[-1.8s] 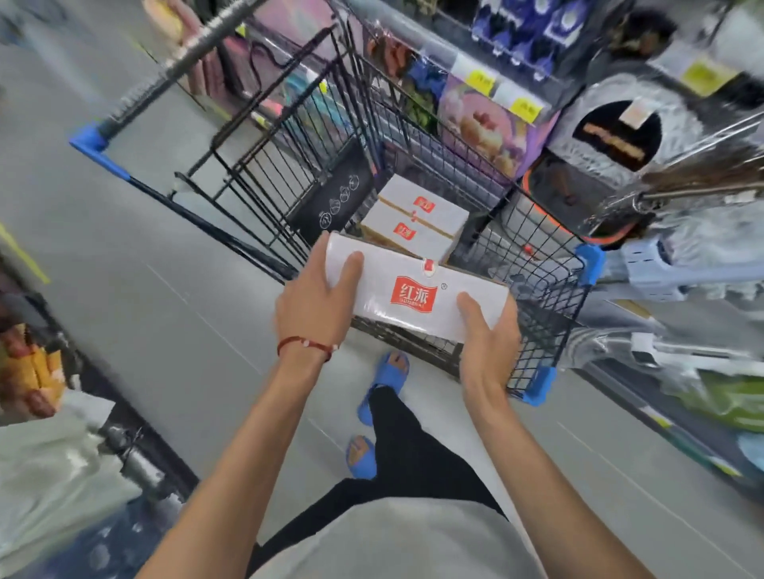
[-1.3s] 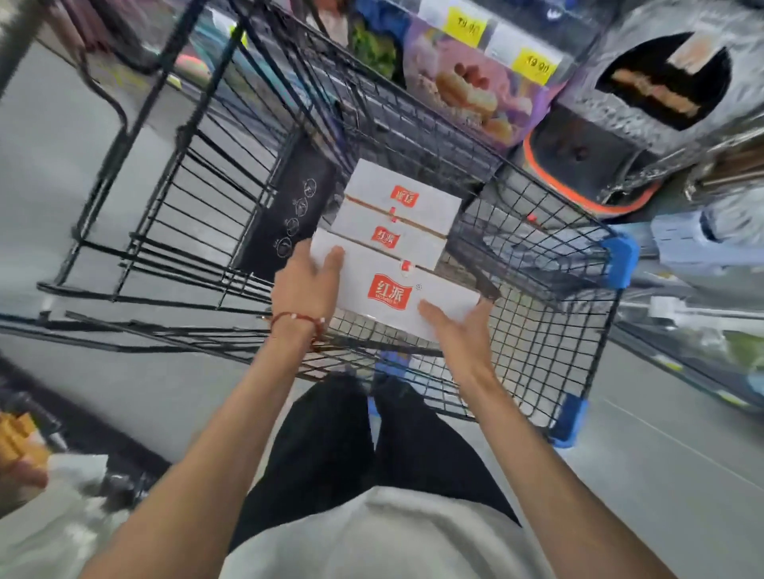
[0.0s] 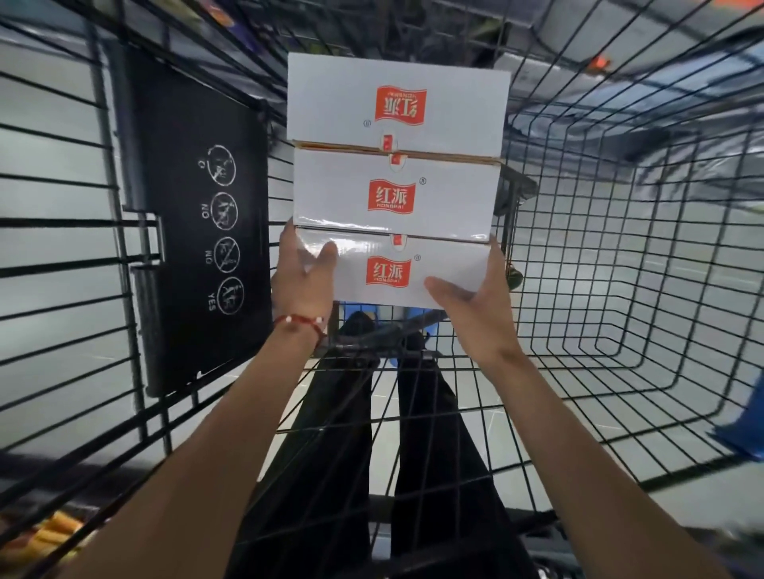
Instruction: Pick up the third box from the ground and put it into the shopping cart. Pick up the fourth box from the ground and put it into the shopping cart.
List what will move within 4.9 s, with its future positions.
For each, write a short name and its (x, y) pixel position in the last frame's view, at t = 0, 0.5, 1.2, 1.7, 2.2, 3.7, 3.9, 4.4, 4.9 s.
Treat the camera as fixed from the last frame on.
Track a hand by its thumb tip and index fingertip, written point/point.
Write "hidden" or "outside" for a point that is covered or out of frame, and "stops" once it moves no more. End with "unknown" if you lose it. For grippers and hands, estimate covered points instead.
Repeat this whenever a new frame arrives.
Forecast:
left hand: (330, 241)/(289, 218) (326, 236)/(288, 212) (434, 351)/(401, 293) outside outside outside outside outside outside
right hand: (431, 285)/(472, 236) (431, 278)/(465, 231) (569, 384)/(585, 349) outside outside outside outside outside outside

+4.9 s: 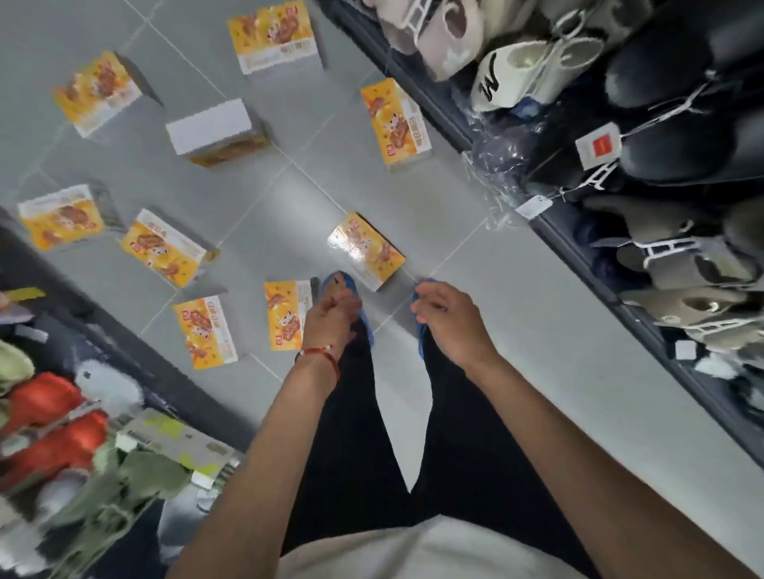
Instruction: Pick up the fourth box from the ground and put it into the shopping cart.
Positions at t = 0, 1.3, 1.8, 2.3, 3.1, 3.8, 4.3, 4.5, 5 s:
white and yellow snack box: (366, 251) (366, 253) (370, 259) (406, 271) (535, 392) outside outside outside outside
left hand: (357, 303)/(359, 297) (359, 210)/(350, 216) (342, 228)/(332, 230) (348, 236)/(344, 236) (510, 310)/(498, 269) outside outside outside outside
right hand: (417, 304)/(411, 295) (400, 250)/(385, 255) (407, 252)/(406, 258) (448, 274)/(458, 260) (597, 443)/(639, 435) outside outside outside outside

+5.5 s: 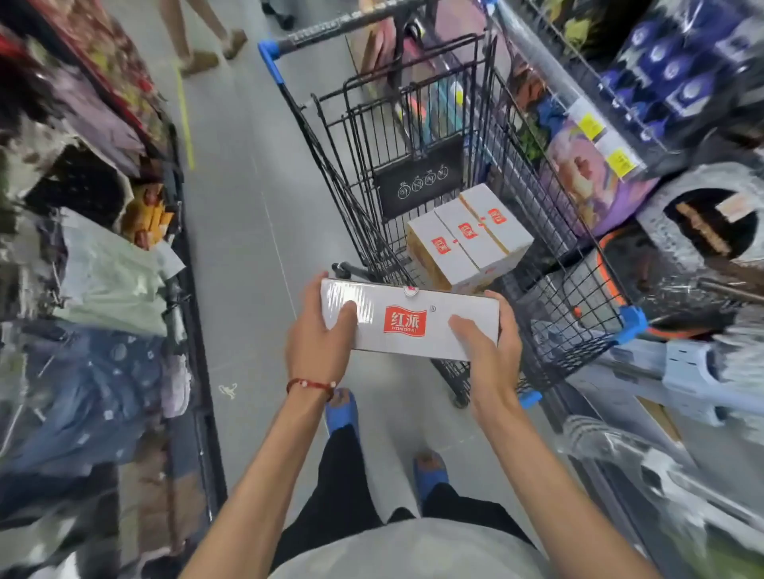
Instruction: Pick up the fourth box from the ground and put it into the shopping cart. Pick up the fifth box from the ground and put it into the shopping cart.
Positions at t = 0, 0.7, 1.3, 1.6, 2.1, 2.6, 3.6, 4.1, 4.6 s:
white and yellow snack box: (408, 321) (448, 208) (434, 234) (423, 242) (415, 261) (413, 257) (409, 250) (409, 250) hidden
left hand: (346, 305)/(330, 277) (423, 173)/(419, 144) (427, 210)/(420, 193) (417, 223)/(411, 207) (411, 241)/(406, 232) (401, 227)/(408, 225) (457, 269)/(472, 270) (515, 484)/(544, 509) outside
right hand: (455, 323)/(474, 300) (481, 228)/(513, 230) (452, 249)/(471, 262) (440, 256)/(456, 268) (427, 277)/(442, 289) (422, 277)/(440, 286) (458, 334)/(475, 331) outside outside

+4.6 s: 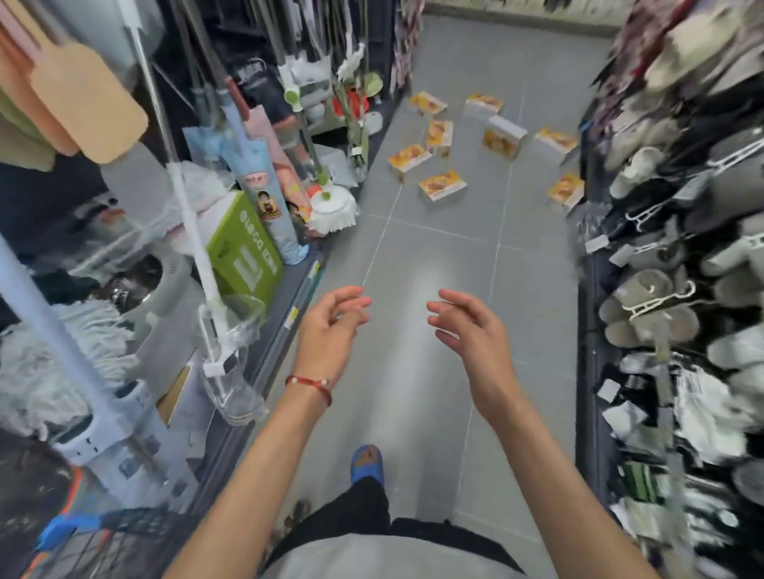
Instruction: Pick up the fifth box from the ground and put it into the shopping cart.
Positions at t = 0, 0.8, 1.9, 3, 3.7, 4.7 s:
white and yellow snack box: (443, 186) (443, 186) (443, 186) (443, 186) (443, 191) (444, 103)
left hand: (358, 312)/(365, 294) (460, 105)/(465, 93) (473, 36)/(475, 32) (433, 164)/(429, 170) (422, 181)/(420, 194) (422, 96)/(417, 106)
right hand: (443, 314)/(439, 298) (499, 104)/(496, 100) (502, 38)/(501, 41) (460, 160)/(459, 162) (448, 171)/(452, 179) (451, 84)/(458, 88)

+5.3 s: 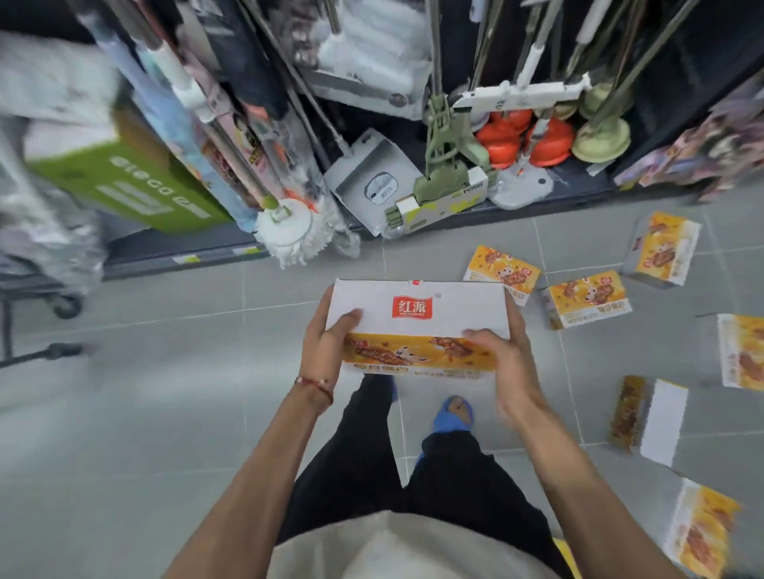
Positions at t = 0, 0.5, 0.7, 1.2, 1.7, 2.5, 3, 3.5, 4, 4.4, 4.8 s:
white and yellow snack box: (415, 325) (268, 404) (169, 441) outside outside outside outside outside outside outside outside
left hand: (360, 314)/(349, 289) (166, 430)/(156, 408) (54, 490)/(46, 466) outside outside outside outside outside outside outside outside
right hand: (463, 334)/(487, 285) (296, 382)/(297, 348) (179, 414)/(184, 376) outside outside outside outside outside outside outside outside

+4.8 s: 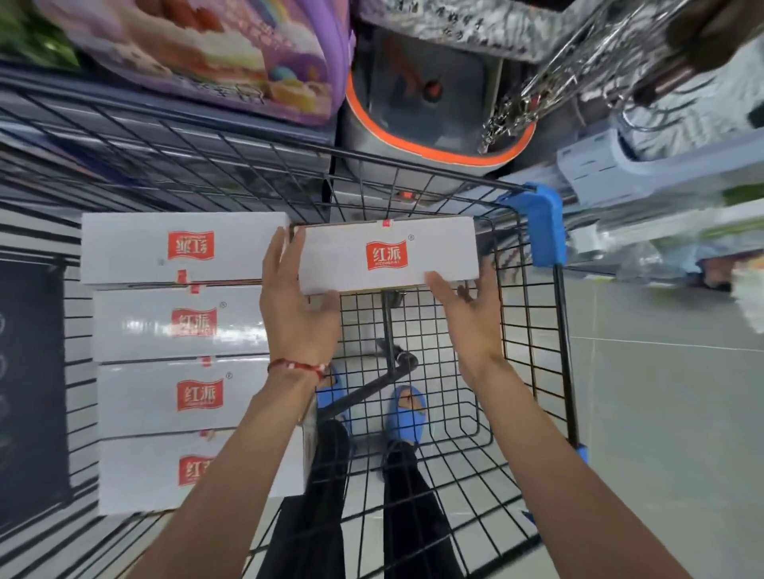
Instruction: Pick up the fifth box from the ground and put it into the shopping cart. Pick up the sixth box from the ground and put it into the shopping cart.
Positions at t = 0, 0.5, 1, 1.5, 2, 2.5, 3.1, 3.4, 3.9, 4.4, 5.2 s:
left hand: (325, 293)/(298, 229) (349, 379)/(353, 340) outside outside outside outside outside outside outside outside outside
right hand: (425, 274)/(470, 250) (487, 427)/(493, 386) outside outside outside outside outside outside outside outside outside

